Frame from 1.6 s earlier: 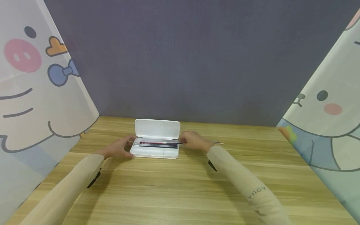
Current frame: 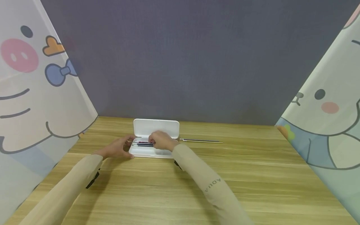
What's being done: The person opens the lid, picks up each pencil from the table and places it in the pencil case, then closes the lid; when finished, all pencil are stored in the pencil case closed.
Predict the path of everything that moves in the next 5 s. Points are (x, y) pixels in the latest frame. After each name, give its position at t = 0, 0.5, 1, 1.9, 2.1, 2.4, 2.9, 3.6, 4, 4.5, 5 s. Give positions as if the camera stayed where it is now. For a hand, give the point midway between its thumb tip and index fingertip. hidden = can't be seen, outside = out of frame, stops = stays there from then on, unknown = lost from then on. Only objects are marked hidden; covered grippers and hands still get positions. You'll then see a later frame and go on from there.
yellow paintbrush: (203, 142) (203, 142) (203, 142) (203, 142) (202, 142) (203, 141) (202, 142) (196, 141) (181, 143) (167, 144) (160, 144)
right hand: (150, 146) (153, 146) (165, 144) (191, 143) (195, 143) (197, 143) (198, 144) (191, 144) (181, 145) (166, 147) (156, 145)

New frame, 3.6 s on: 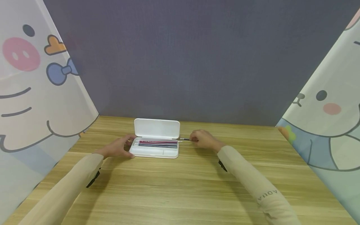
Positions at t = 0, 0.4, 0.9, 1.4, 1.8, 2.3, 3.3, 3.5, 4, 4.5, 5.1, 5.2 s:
yellow paintbrush: (196, 141) (182, 143) (168, 144) (160, 144) stops
right hand: (192, 144) (181, 145) (167, 147) (157, 145) (152, 145) (149, 145) (158, 145) (165, 146) (180, 145) (194, 142) (200, 141) (200, 141)

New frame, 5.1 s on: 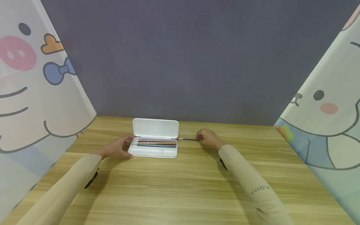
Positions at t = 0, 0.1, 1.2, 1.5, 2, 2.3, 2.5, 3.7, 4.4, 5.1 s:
dark blue paintbrush: (199, 140) (198, 140) (191, 141) (184, 142) (169, 142) (163, 142) (159, 142) (156, 143) stops
right hand: (199, 141) (199, 141) (197, 142) (191, 144) (175, 145) (169, 145) (164, 144) (151, 145) (151, 141) (157, 123)

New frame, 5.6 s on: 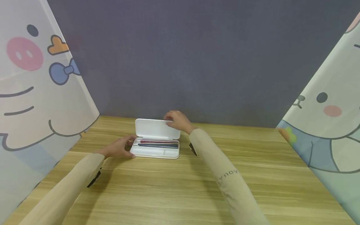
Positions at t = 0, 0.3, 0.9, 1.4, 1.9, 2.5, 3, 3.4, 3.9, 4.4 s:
right hand: (163, 123) (164, 123) (164, 124) (163, 129) (162, 135) (162, 144) (162, 148) (164, 151) (165, 149) (166, 149)

